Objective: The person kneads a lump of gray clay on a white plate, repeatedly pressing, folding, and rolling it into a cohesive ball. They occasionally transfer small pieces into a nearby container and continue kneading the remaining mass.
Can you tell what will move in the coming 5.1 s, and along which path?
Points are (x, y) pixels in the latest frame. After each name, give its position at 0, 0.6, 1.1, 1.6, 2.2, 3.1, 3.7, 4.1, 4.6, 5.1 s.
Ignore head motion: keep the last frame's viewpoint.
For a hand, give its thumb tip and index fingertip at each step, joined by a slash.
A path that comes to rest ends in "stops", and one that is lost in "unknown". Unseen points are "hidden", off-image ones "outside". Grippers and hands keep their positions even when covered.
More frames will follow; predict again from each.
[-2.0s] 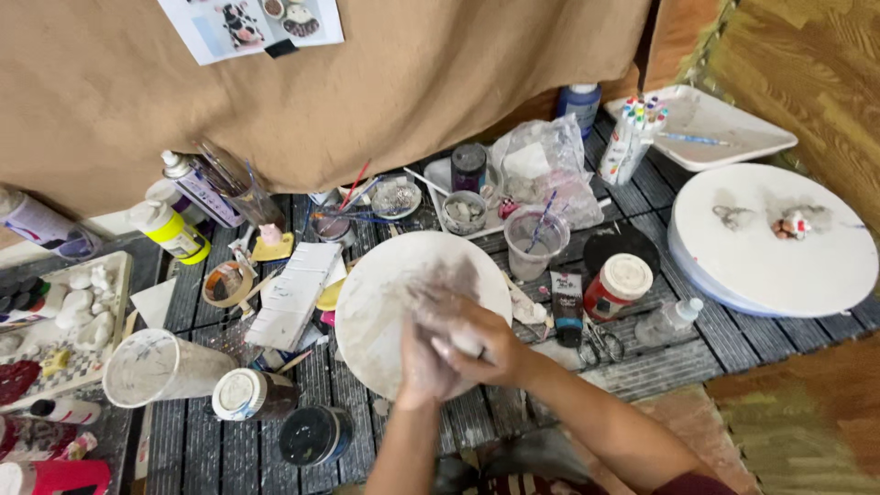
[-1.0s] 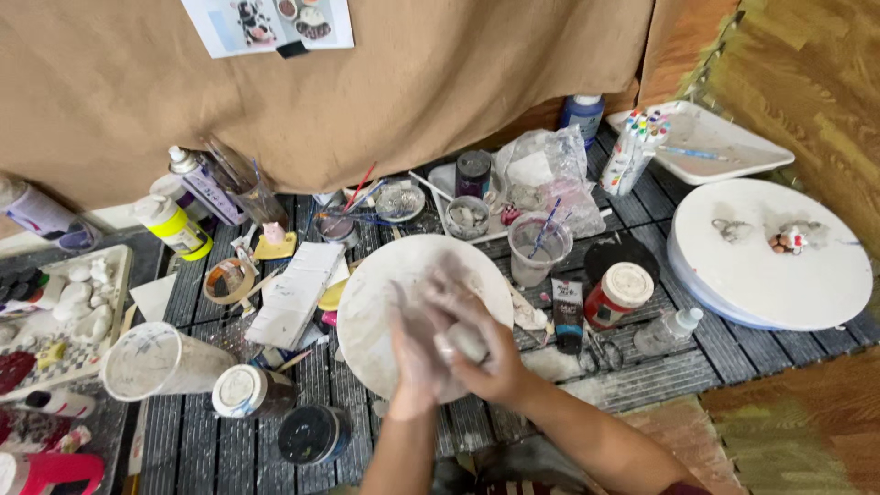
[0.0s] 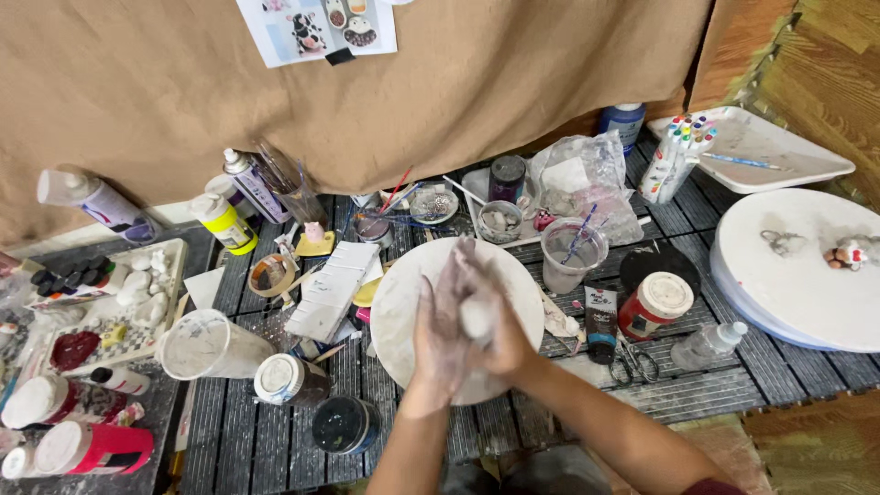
gray clay lump: (476, 316) (458, 349) (470, 349) (510, 327) (494, 335) (471, 346) (494, 316) (501, 346) (492, 348) (471, 356)
left hand: (432, 293)/(471, 267) (455, 294)/(482, 275) (455, 289)/(479, 270) (414, 283)/(440, 240) (474, 307)/(486, 291) (444, 304)/(478, 293) (421, 302)/(475, 271) (473, 303)/(495, 288) (456, 305)/(479, 287) (459, 303)/(492, 294)
right hand: (464, 352)/(472, 271) (477, 321)/(474, 259) (436, 373)/(434, 285) (520, 303)/(498, 269) (462, 327)/(444, 288) (481, 347)/(467, 285) (482, 312)/(476, 268) (531, 315)/(499, 257) (487, 332)/(450, 327) (454, 357)/(455, 276)

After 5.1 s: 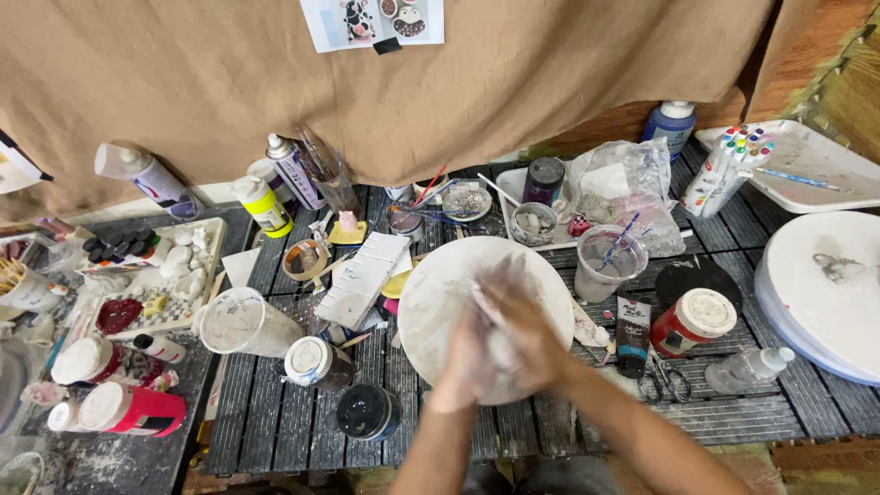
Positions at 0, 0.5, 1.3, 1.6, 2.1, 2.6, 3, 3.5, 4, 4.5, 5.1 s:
gray clay lump: (500, 349) (499, 351) (535, 339) (532, 363) (541, 375) (541, 374) (537, 374) (532, 373) (527, 373) hidden hidden
left hand: (491, 295)/(524, 289) (479, 312)/(506, 295) (475, 301)/(523, 282) (491, 300)/(499, 250) (527, 405)/(574, 359) (519, 350)/(573, 351) (560, 410)/(583, 334) (574, 467)/(564, 361) (466, 356)/(495, 270) (586, 464)/(620, 373) (574, 492)/(608, 400)
right hand: (485, 348)/(491, 268) (484, 335)/(507, 247) (529, 313)/(511, 274) (545, 315)/(526, 269) (554, 324)/(525, 334) (542, 322)/(517, 320) (586, 321)/(517, 317) (563, 332)/(512, 339) (551, 302)/(520, 290) (561, 314)/(507, 305) (551, 316)/(499, 312)

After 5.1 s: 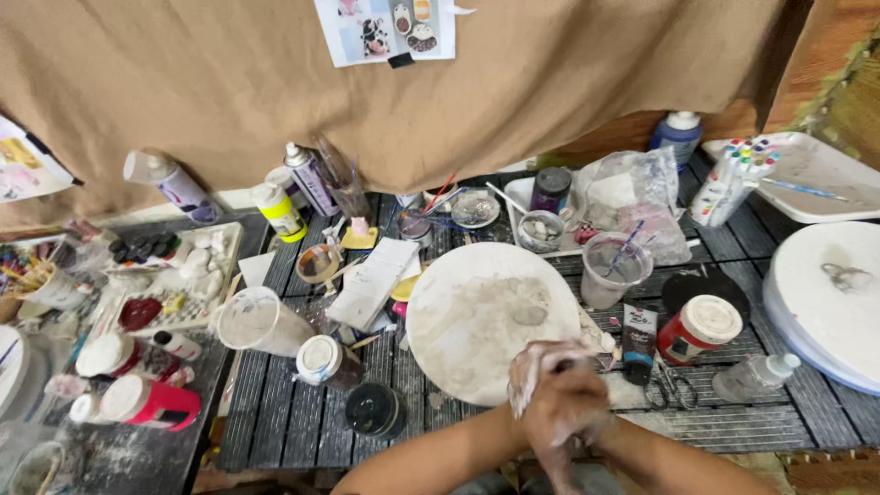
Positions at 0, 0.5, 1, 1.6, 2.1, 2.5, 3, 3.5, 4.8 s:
gray clay lump: hidden (516, 346) (542, 343) (528, 339) (530, 342) (532, 340) (529, 346) (531, 342) (539, 341)
left hand: outside/(617, 406) (445, 327)/(468, 262) (492, 302)/(518, 282) (499, 320)/(517, 301) (514, 336)/(506, 302) (524, 335)/(531, 319) (522, 335)/(531, 313) (526, 343)/(527, 321) (529, 337)/(535, 314)
right hand: (561, 324)/(510, 320) (561, 326)/(522, 302) (545, 341)/(558, 314) (536, 350)/(538, 330) (539, 351)/(534, 333) (543, 348)/(538, 331) (532, 342)/(557, 294) (535, 326)/(535, 302) (551, 340)/(534, 321)

